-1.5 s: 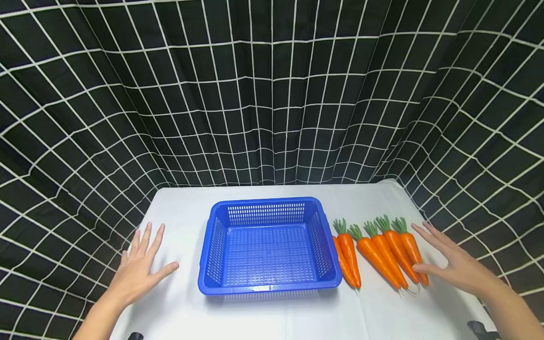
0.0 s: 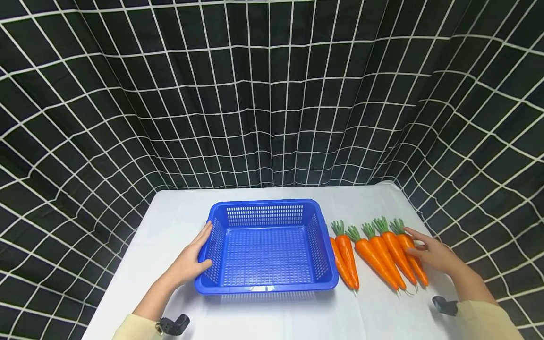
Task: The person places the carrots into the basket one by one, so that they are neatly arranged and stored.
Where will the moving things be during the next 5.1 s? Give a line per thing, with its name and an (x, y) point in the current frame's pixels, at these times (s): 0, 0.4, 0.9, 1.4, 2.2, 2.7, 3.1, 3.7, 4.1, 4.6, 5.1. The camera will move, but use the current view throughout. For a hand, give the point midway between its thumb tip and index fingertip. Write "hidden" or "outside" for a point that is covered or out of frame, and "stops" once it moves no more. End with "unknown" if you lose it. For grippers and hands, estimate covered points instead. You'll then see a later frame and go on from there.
orange carrot with green top: (411, 253) (413, 252) (410, 233) (392, 221) (367, 216) (346, 212) (327, 213) (294, 216) (276, 220) (257, 226) (240, 239)
right hand: (408, 240) (411, 240) (414, 221) (398, 208) (374, 202) (351, 198) (331, 198) (297, 201) (279, 206) (260, 213) (242, 226)

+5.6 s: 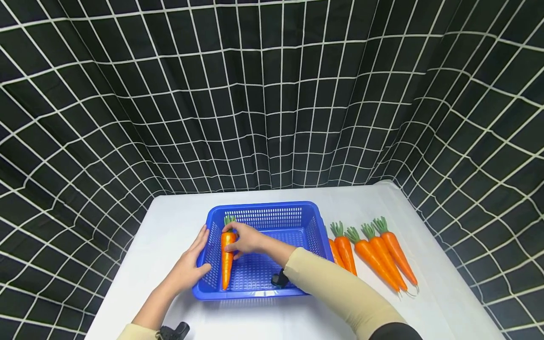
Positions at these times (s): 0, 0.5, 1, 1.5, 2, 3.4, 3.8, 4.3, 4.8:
right hand: (229, 241) (228, 250) (227, 249) (231, 236) (240, 226) (311, 205) (335, 208) (367, 211) (385, 222)

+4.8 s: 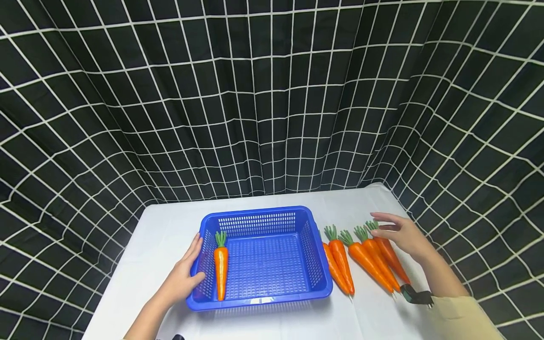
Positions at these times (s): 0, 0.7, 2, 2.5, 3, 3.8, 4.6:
orange carrot with green top: (388, 253) (392, 253) (376, 233) (353, 223) (335, 211) (306, 210) (271, 218)
right hand: (376, 223) (388, 243) (378, 221) (357, 209) (343, 198) (312, 197) (276, 205)

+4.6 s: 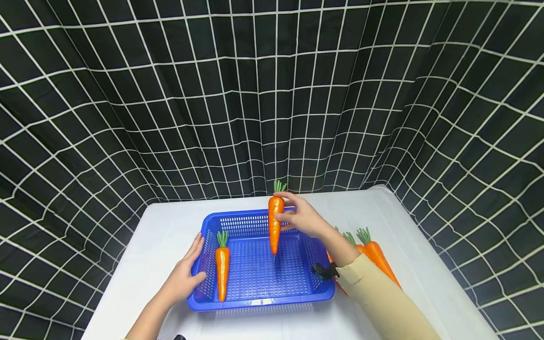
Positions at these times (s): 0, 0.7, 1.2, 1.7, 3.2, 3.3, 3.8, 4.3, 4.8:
orange carrot with green top: (275, 219) (252, 230) (240, 243) (235, 254) (236, 265) stops
right hand: (279, 206) (254, 217) (242, 232) (238, 243) (246, 237) (248, 233) (268, 224) (299, 211) (327, 211)

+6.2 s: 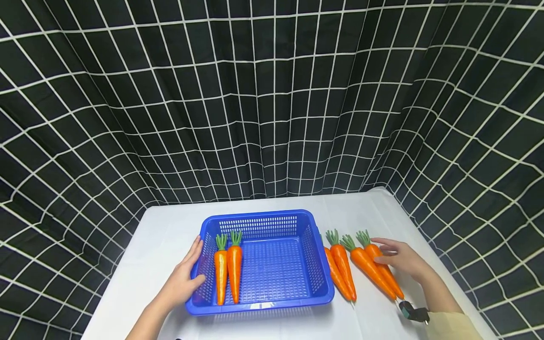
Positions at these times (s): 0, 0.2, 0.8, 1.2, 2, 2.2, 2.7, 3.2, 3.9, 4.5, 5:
orange carrot with green top: (380, 263) (381, 264) (381, 258) (375, 244) (343, 221) (334, 217) (314, 218) (289, 220) (268, 234) (252, 251) (251, 265)
right hand: (377, 250) (376, 255) (379, 246) (376, 229) (349, 206) (342, 203) (320, 203) (294, 206) (270, 221) (255, 238) (253, 253)

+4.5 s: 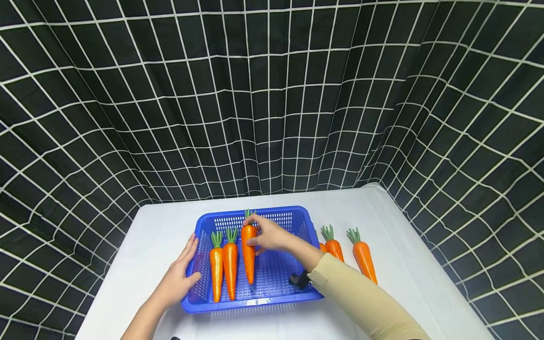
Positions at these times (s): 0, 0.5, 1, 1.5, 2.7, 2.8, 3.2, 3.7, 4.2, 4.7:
orange carrot with green top: (248, 248) (247, 263) stops
orange carrot with green top: (366, 262) (366, 262) (366, 262) (366, 262) (366, 262) (366, 262) (366, 262) (367, 266) (360, 251) (344, 233)
right hand: (250, 236) (248, 250) (253, 246) (264, 228) (333, 217) (337, 219) (354, 232) (362, 251) (362, 237) (346, 213)

